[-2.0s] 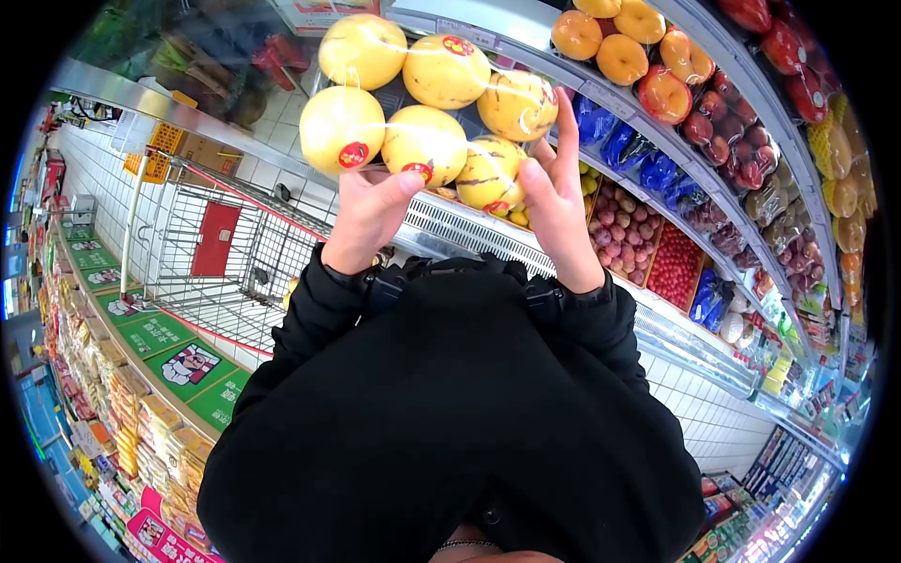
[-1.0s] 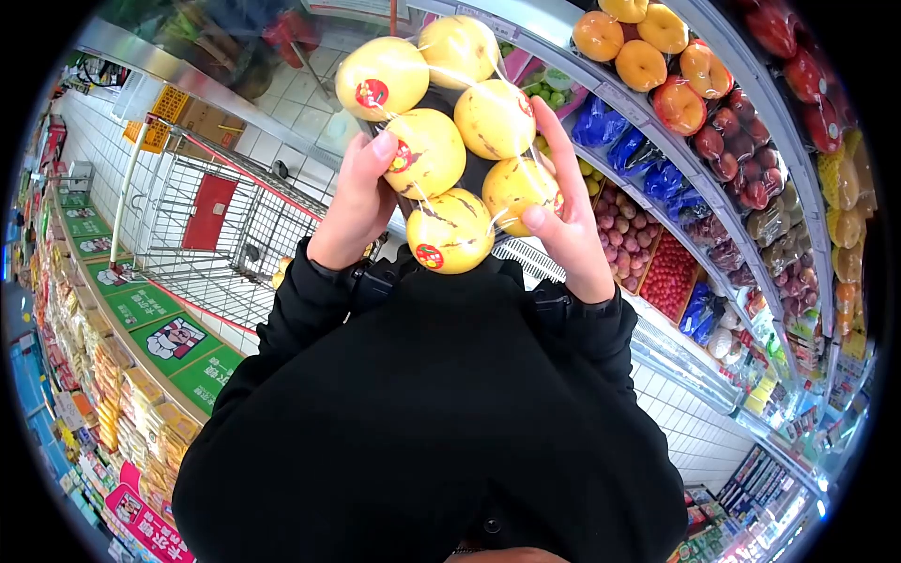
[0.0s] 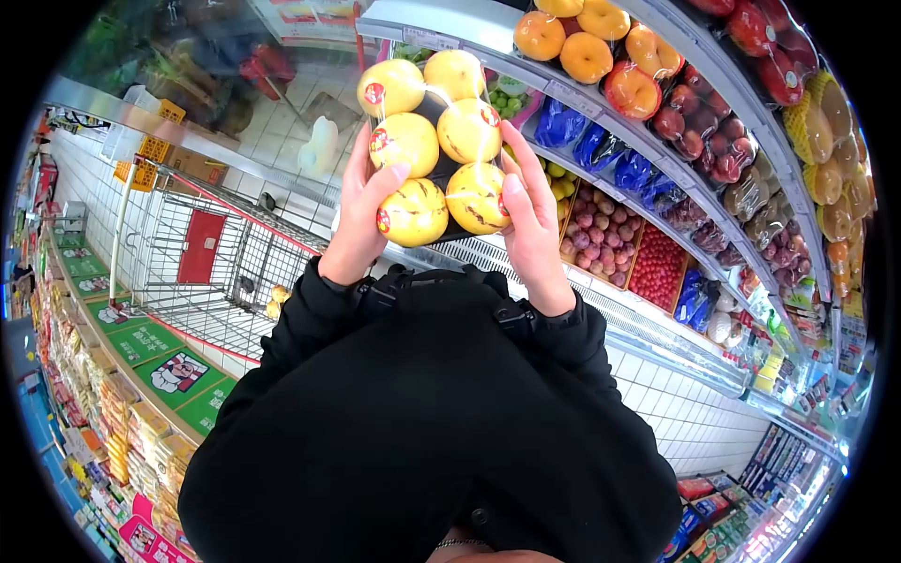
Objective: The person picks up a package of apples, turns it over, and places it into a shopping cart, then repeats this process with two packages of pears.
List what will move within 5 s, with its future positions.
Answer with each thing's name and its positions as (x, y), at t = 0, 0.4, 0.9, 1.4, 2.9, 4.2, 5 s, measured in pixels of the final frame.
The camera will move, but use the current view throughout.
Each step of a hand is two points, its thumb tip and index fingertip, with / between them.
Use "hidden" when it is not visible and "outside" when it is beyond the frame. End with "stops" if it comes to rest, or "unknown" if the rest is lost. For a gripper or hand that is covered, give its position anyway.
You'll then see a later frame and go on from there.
plastic-wrapped tray of six yellow fruits with dark streaks: (436, 144) (474, 157) (518, 203) (478, 249) (213, 324) (210, 310) (264, 268)
left hand: (406, 165)/(400, 119) (456, 199)/(412, 118) (499, 227)/(446, 141) (425, 217)/(426, 202) (195, 350)/(208, 329) (215, 324)/(221, 318) (265, 282)/(277, 288)
right hand: (501, 180)/(500, 130) (529, 208)/(534, 149) (531, 237)/(546, 167) (513, 247)/(485, 193) (225, 275)/(235, 273) (198, 274)/(206, 278) (243, 265)/(251, 253)

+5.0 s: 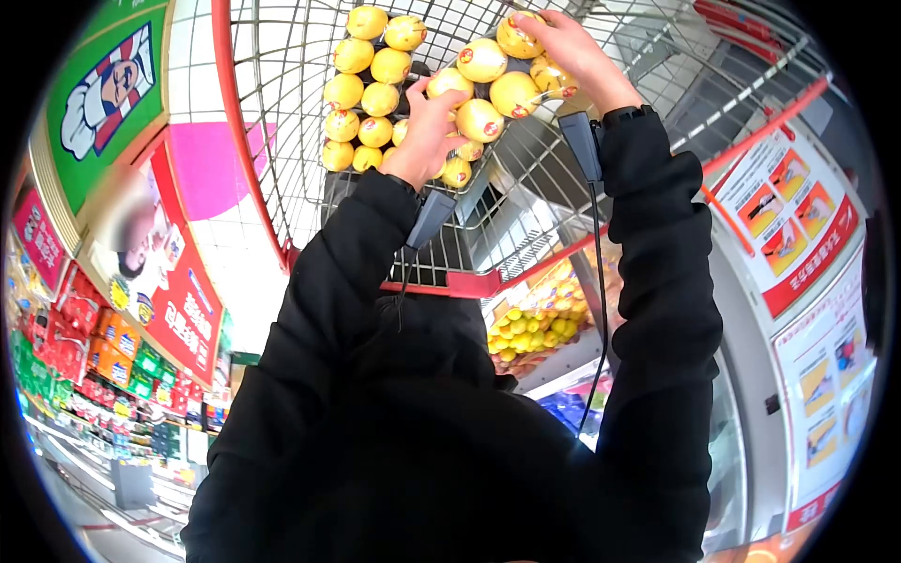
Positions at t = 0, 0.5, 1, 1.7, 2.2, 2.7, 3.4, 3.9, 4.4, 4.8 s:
plastic-wrapped tray of six yellow fruits with dark streaks: (498, 79) (482, 64) (500, 38) (508, 56) (504, 61) (503, 63) (504, 52) stops
plastic-wrapped tray of six yellow fruits with red stickers: (372, 62) (372, 62) (372, 62) (372, 62) (372, 62) (372, 62) (372, 62) (372, 64) (405, 65) (406, 64)
left hand: (466, 94)/(436, 81) (458, 85)/(435, 84) (474, 58)/(452, 55) (484, 84)/(462, 83) (485, 92)/(458, 90) (430, 95)/(426, 97) (366, 103)/(351, 104) (362, 98)/(360, 100) (385, 94)/(349, 90) (384, 76)/(349, 78)
right hand: (517, 18)/(530, 17) (480, 5)/(501, 2) (494, 7)/outside (502, 34)/(502, 9) (499, 37)/(499, 17) (500, 42)/(510, 5) (377, 25)/(380, 1) (359, 39)/(379, 7) (421, 46)/outside (425, 35)/(434, 6)

